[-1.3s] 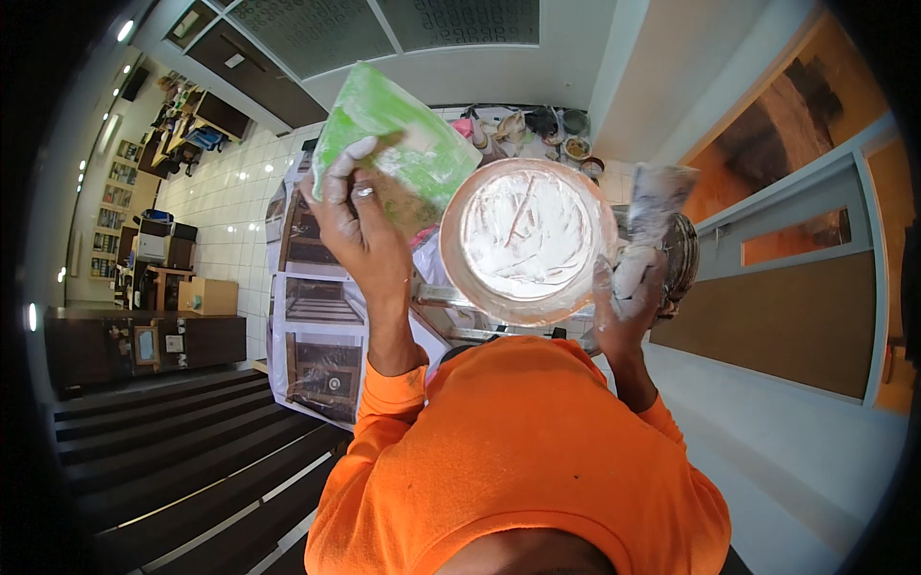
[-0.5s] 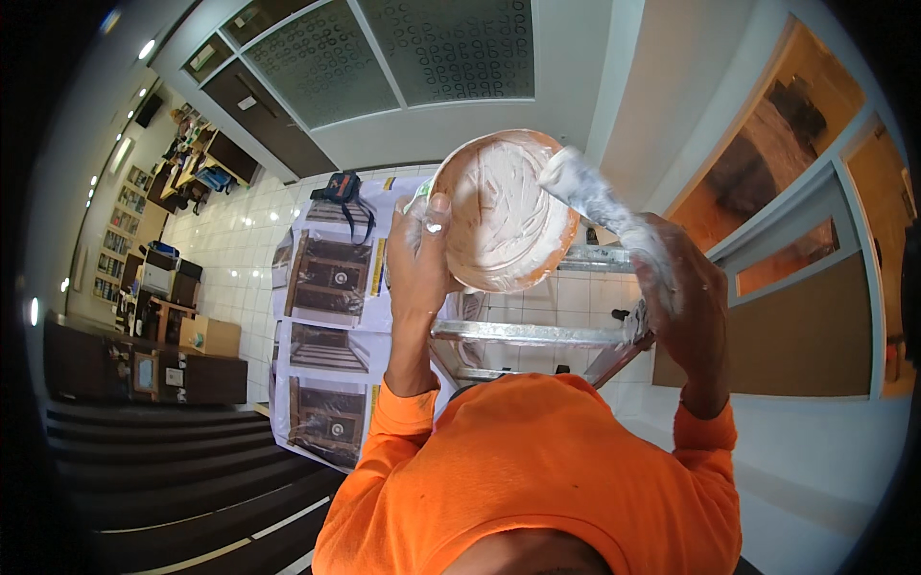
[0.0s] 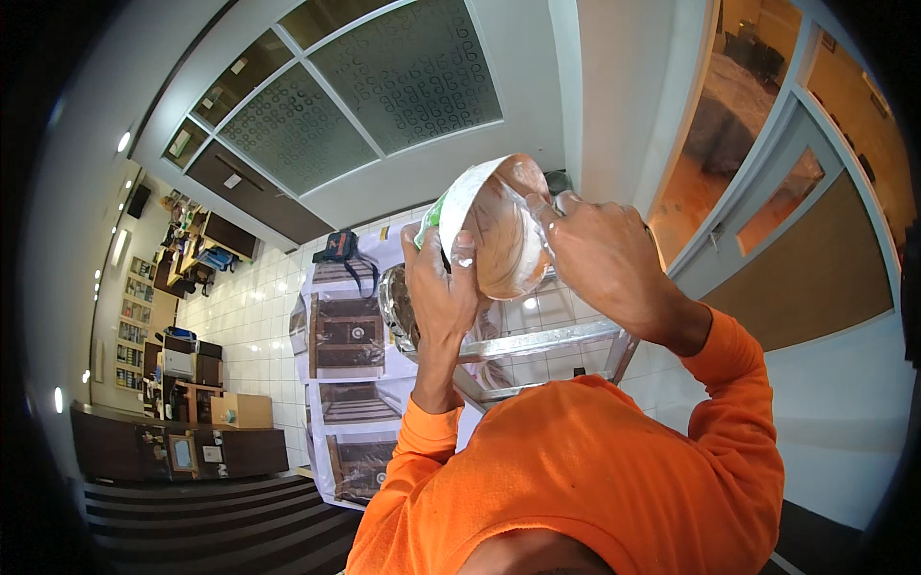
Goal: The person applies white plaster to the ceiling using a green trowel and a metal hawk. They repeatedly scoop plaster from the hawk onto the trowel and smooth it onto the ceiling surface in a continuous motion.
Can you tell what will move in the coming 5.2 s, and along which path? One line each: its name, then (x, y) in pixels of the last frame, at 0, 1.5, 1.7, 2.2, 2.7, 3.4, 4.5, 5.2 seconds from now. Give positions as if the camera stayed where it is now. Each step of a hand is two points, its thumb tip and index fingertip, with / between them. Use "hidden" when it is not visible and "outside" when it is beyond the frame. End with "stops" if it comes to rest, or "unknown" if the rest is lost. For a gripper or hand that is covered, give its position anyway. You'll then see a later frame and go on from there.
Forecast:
green plastic plaster trowel: (430, 220) (391, 182) (383, 183) (375, 174) (364, 171) (321, 175) hidden (384, 202)
round plaster bowl: (497, 227) (450, 217) (442, 218) (435, 207) (428, 190) (399, 203) (471, 219) (498, 298)
metal putty knife: (535, 201) (506, 218) (483, 244) (483, 219) (456, 244) (502, 220) (589, 183) (587, 221)
left hand: (462, 234)/(450, 220) (399, 227)/(391, 212) (383, 224)/(385, 209) (374, 242)/(378, 206) (386, 249)/(368, 215) (379, 274)/(343, 241) (379, 247)/(405, 214) (360, 212)/(361, 194)
right hand: (565, 243)/(564, 229) (547, 261)/(519, 215) (536, 284)/(504, 240) (537, 269)/(512, 220) (502, 298)/(484, 244) (535, 266)/(534, 222) (574, 260)/(598, 212) (584, 288)/(596, 246)

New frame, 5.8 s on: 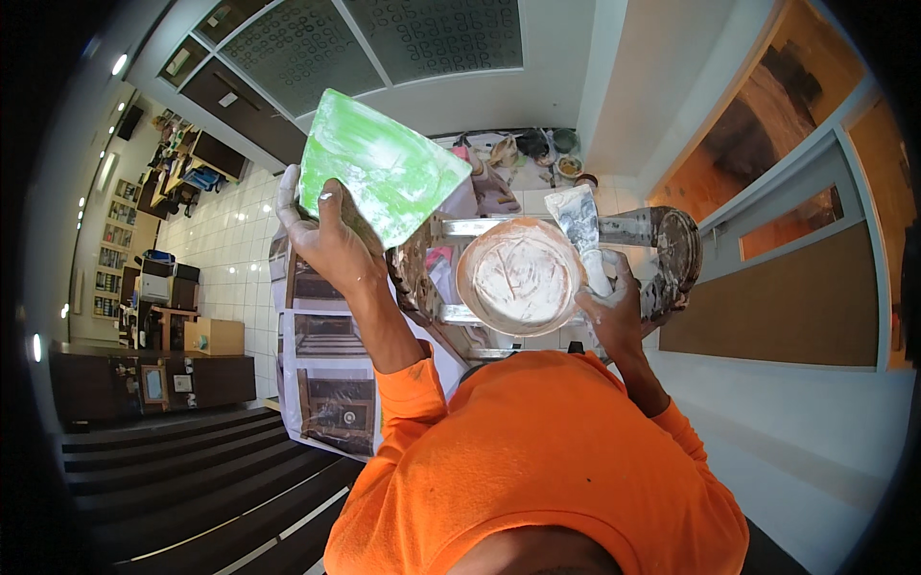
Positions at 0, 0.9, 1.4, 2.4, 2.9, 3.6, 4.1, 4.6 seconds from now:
green plastic plaster trowel: (377, 167) (422, 190) (520, 185) (423, 201) (390, 230) (479, 211) (534, 166) hidden
metal putty knife: (581, 234) (595, 222) (601, 178) (610, 195) (579, 267) (553, 304) stops
left hand: (331, 182)/(299, 167) (369, 183)/(356, 169) (453, 170)/(465, 151) (346, 205)/(362, 172) (345, 268)/(350, 239) (445, 253)/(435, 223) (444, 318)/(428, 273) (414, 253)/(377, 239)
right hand: (577, 292)/(593, 256) (600, 271)/(613, 244) (593, 252)/(611, 207) (628, 259)/(632, 226) (591, 301)/(605, 254) (572, 306)/(572, 253) (561, 229)/(539, 184) unknown

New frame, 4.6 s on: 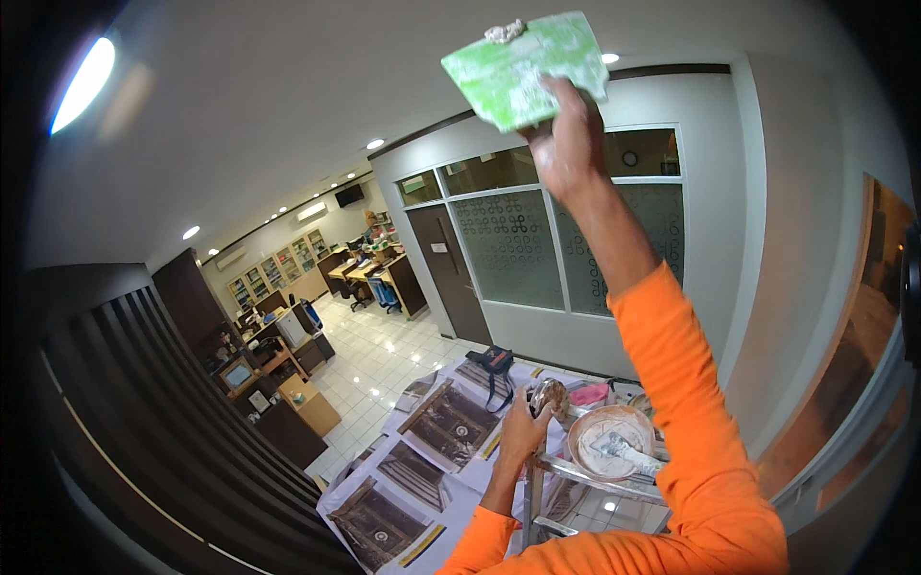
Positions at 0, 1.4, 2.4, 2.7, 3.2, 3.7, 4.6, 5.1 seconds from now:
green plastic plaster trowel: (525, 72) (473, 7) (482, 2) outside (485, 11) outside (488, 16) outside
left hand: (554, 404)/(535, 388) (534, 416)/(527, 408) stops
right hand: (539, 75)/(531, 65) outside (489, 0)/outside outside outside outside outside outside

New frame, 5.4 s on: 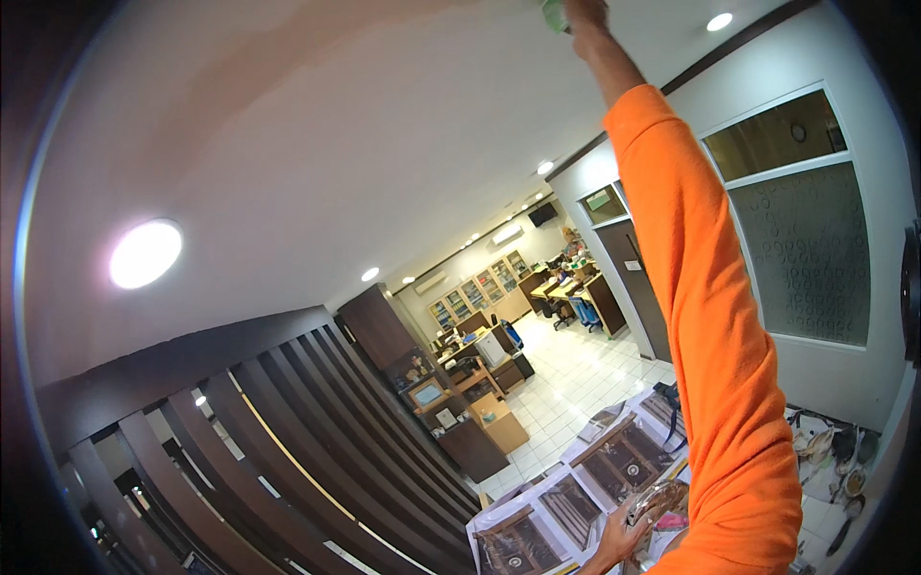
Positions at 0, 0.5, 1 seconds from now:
green plastic plaster trowel: (555, 14) (425, 20) hidden
right hand: outside (413, 49)/(425, 6) (502, 8)/outside

